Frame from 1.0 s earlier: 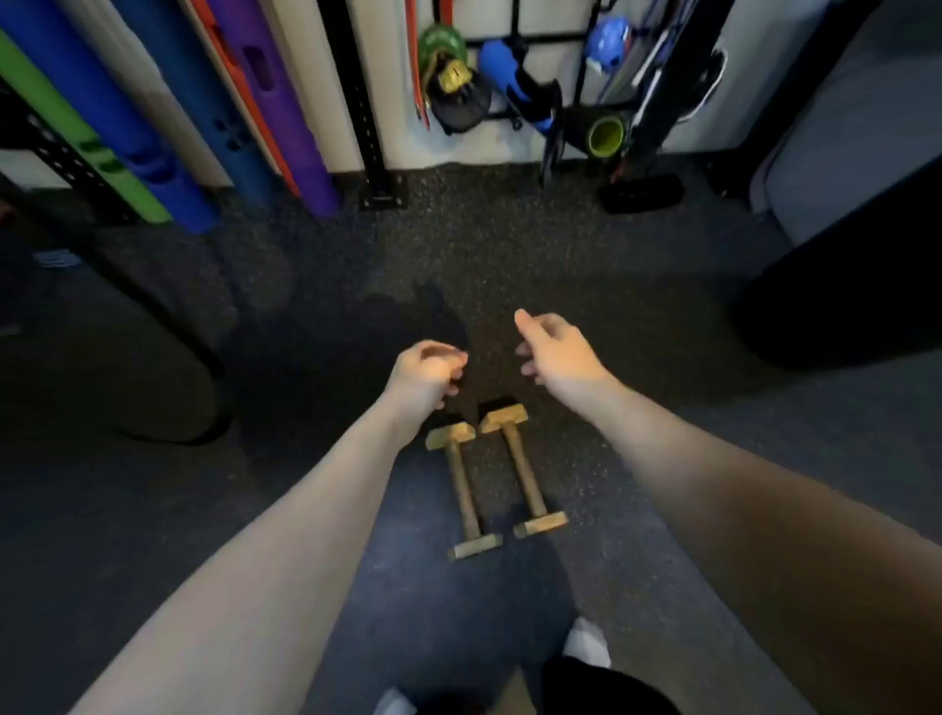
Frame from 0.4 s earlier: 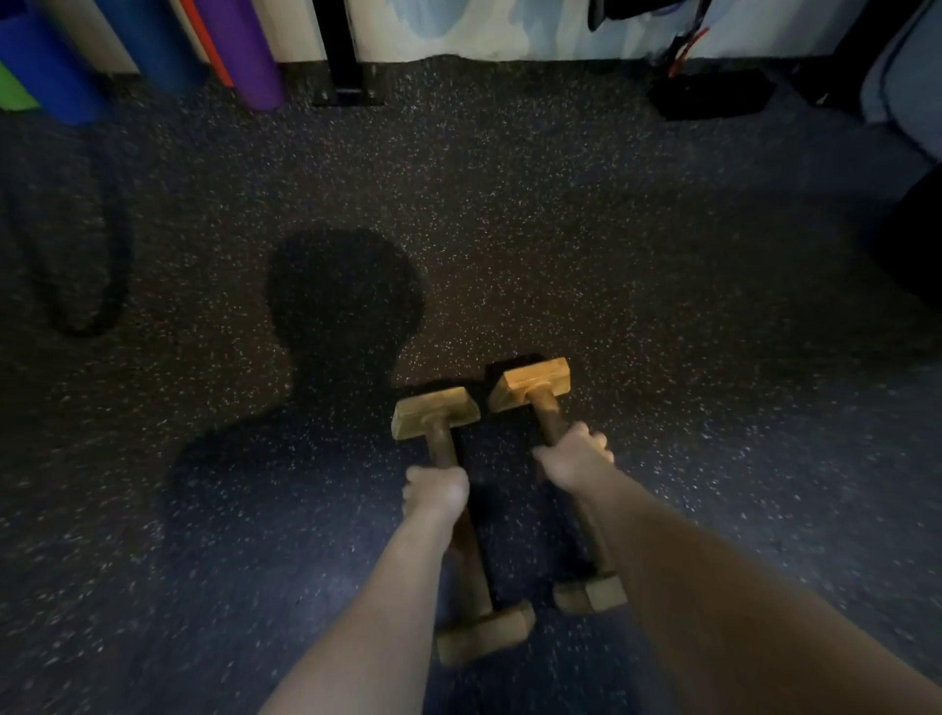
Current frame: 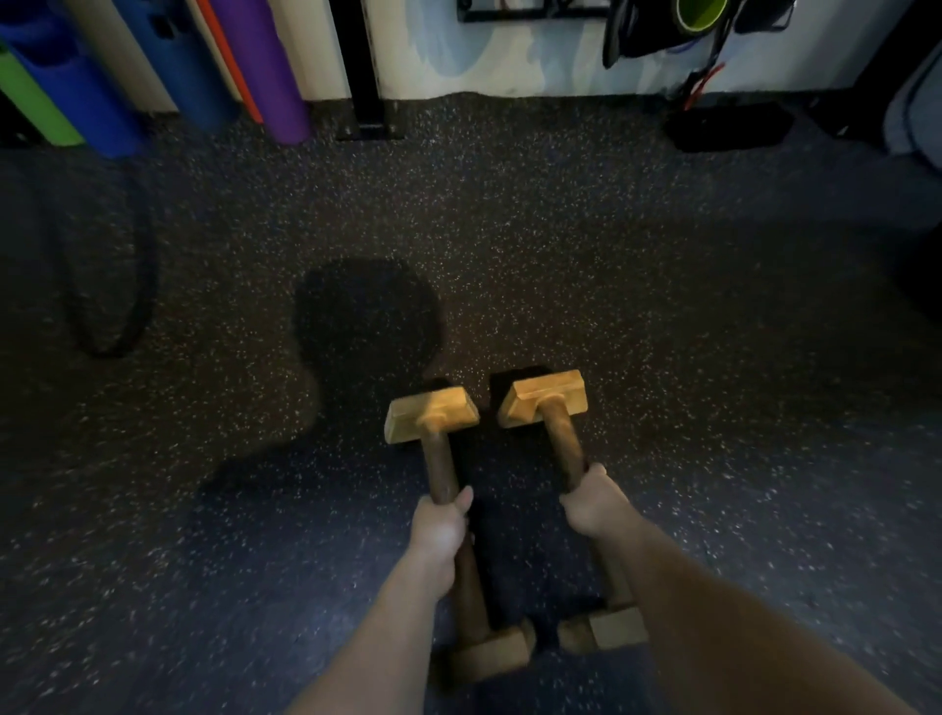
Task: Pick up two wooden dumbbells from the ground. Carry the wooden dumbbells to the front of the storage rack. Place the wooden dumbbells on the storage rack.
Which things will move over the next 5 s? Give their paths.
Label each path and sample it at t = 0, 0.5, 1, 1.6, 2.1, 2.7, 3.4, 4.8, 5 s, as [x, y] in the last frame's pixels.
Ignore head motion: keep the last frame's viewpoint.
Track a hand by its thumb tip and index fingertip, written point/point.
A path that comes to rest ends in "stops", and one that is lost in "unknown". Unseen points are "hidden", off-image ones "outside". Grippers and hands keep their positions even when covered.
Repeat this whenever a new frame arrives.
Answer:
wooden dumbbell with block ends: [456, 534] hidden hidden hidden hidden hidden outside outside outside
wooden dumbbell with block ends: [589, 506] outside hidden hidden hidden hidden outside outside outside
left hand: [472, 489]/[462, 499] outside unknown
right hand: [568, 494]/[588, 475] outside unknown

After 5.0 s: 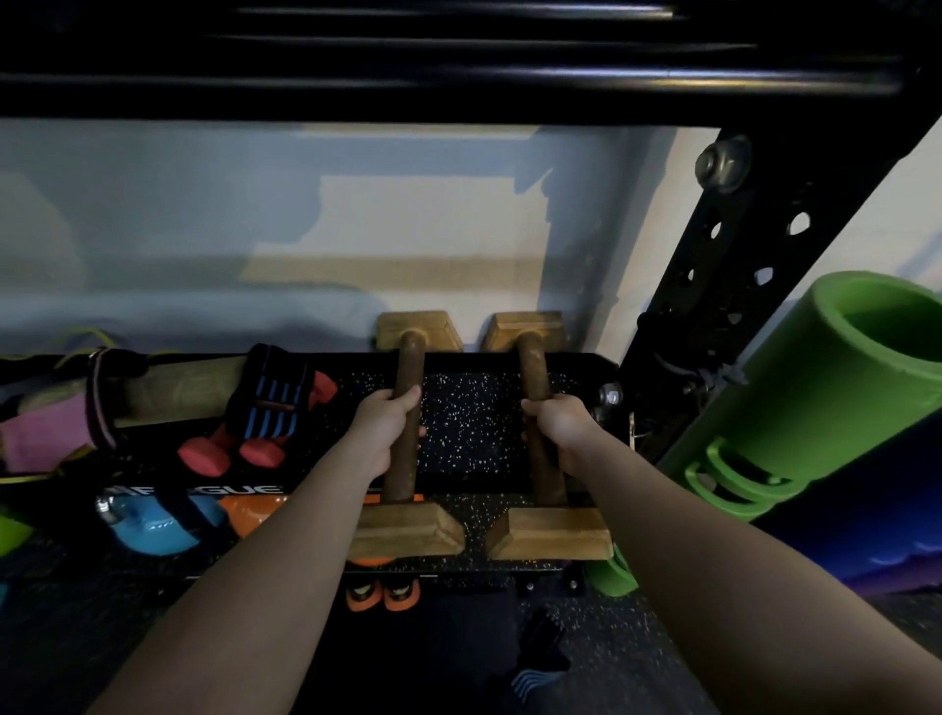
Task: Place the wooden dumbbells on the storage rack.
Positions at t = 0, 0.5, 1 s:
right hand: [523, 406]/[523, 409] [519, 399]/[528, 405] [525, 379]/[537, 394]

